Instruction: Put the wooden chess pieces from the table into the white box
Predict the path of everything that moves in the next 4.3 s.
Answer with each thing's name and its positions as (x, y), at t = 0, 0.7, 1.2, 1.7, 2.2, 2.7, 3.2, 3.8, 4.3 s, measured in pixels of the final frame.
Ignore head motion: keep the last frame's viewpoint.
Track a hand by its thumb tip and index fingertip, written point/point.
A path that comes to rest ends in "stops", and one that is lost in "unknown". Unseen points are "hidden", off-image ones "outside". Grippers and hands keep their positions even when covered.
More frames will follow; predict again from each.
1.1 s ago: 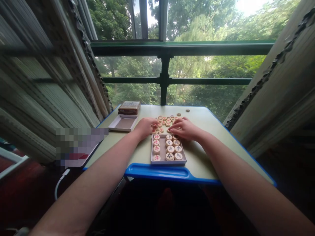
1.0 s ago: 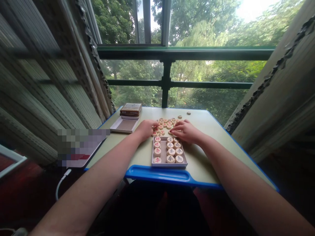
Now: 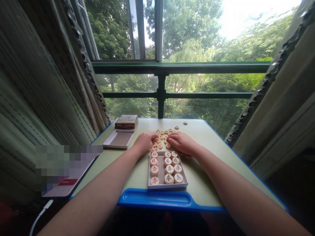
left hand: (150, 141)/(158, 138) (147, 138)/(153, 136) (153, 133)/(157, 132) (157, 130)/(160, 138) (161, 134)/(162, 142) (161, 132)/(166, 143) (166, 135)/(170, 148) (167, 137)/(167, 150) (166, 139)/(166, 146)
right hand: (168, 139)/(165, 140) (165, 138)/(161, 138) (164, 134)/(161, 134) (184, 128)/(181, 130) (179, 140)/(175, 140) (178, 145)/(174, 145) (178, 145)/(175, 146) (179, 144)/(175, 144) (185, 142)/(179, 141)

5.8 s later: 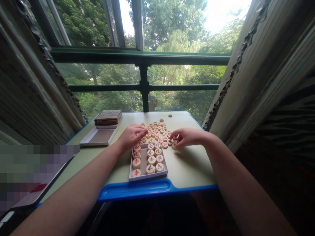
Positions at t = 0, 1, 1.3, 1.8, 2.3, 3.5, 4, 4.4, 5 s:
left hand: (148, 131)/(149, 135) (146, 128)/(147, 135) (145, 128)/(146, 136) (146, 129)/(146, 136) (146, 130)/(145, 138) (140, 127)/(143, 137) (141, 127)/(144, 137) (144, 129)/(143, 137) (145, 130)/(145, 139)
right hand: (175, 146)/(170, 140) (170, 136)/(171, 135) (177, 137)/(173, 133) (177, 138)/(173, 134) (177, 139)/(173, 135) (177, 144)/(178, 139) (177, 143)/(176, 139) (178, 142)/(176, 138) (178, 140)/(174, 137)

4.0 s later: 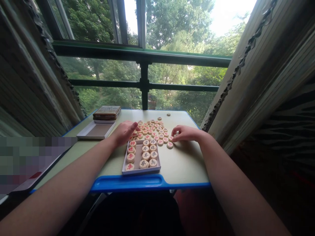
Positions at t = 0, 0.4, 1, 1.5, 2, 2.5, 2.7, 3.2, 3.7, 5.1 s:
round wooden chess piece with red horse character: hidden hidden hidden hidden hidden hidden hidden (146, 132) (139, 130) (126, 164)
left hand: (138, 123)/(140, 133) (140, 125)/(140, 134) (141, 126)/(141, 135) (141, 125)/(141, 134) (139, 124)/(140, 130) (131, 120)/(134, 122) (134, 120)/(137, 123) (127, 115)/(131, 119) (130, 117)/(132, 122) (132, 122)/(132, 127)
right hand: (173, 141)/(172, 138) (173, 140)/(172, 137) (173, 139)/(170, 135) (170, 141)/(167, 140) (157, 138)/(155, 137) (163, 129)/(158, 126) (159, 129)/(157, 129) (145, 133)/(146, 131) (139, 131)/(138, 129) (129, 167)/(126, 161)

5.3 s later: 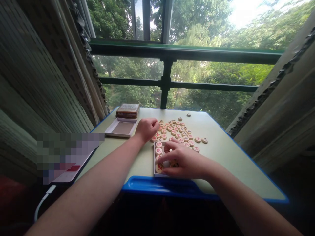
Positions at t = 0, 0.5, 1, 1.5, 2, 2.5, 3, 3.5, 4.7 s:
left hand: (158, 123)/(157, 128) (159, 124)/(157, 130) (159, 123)/(158, 128) (158, 124)/(156, 130) (156, 124)/(154, 129) (156, 125)/(153, 131) (157, 130)/(159, 129) (151, 128)/(156, 125) (155, 126)/(160, 127)
right hand: (163, 171)/(157, 165) (162, 168)/(159, 168) (162, 170)/(160, 170) (167, 159)/(164, 160) (167, 160)/(167, 164) (166, 157)/(174, 165) (183, 126)/(180, 127) (184, 127)/(182, 129) (170, 128)/(166, 128)

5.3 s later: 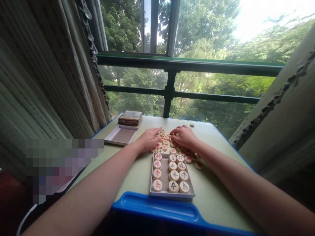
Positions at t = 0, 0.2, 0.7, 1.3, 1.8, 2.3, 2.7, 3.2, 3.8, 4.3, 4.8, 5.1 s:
round wooden chess piece with red character: hidden hidden hidden hidden hidden (171, 138) (168, 136) (165, 133) (165, 135) (165, 148) (164, 155) (164, 157)
left hand: (160, 136)/(162, 128) (161, 137)/(163, 135) (159, 138)/(162, 137) (158, 139)/(162, 140) (157, 138)/(162, 139) (157, 138)/(161, 138) (162, 139)/(163, 135) (165, 135)/(165, 130) (164, 138)/(166, 134) (157, 139)/(162, 134) (155, 136)/(160, 135) (155, 137)/(160, 137)
right hand: (172, 135)/(170, 135) (173, 136)/(171, 136) (187, 129)/(183, 129) (170, 141)/(166, 138) (173, 138)/(169, 133) (172, 139)/(169, 138) (169, 135)/(168, 135) (167, 137)/(164, 130) (166, 138)/(165, 134) (166, 149)/(164, 146) (166, 158)/(165, 155) (166, 159)/(165, 156)

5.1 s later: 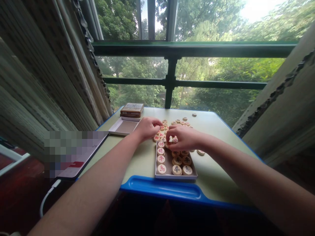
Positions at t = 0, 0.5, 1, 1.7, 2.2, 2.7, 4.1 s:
right hand: (170, 146)/(169, 144) (169, 147)/(168, 144) (169, 145)/(168, 144) (167, 147)/(166, 142) (173, 130)/(173, 131) (176, 128)/(172, 127) (172, 134)/(167, 133)

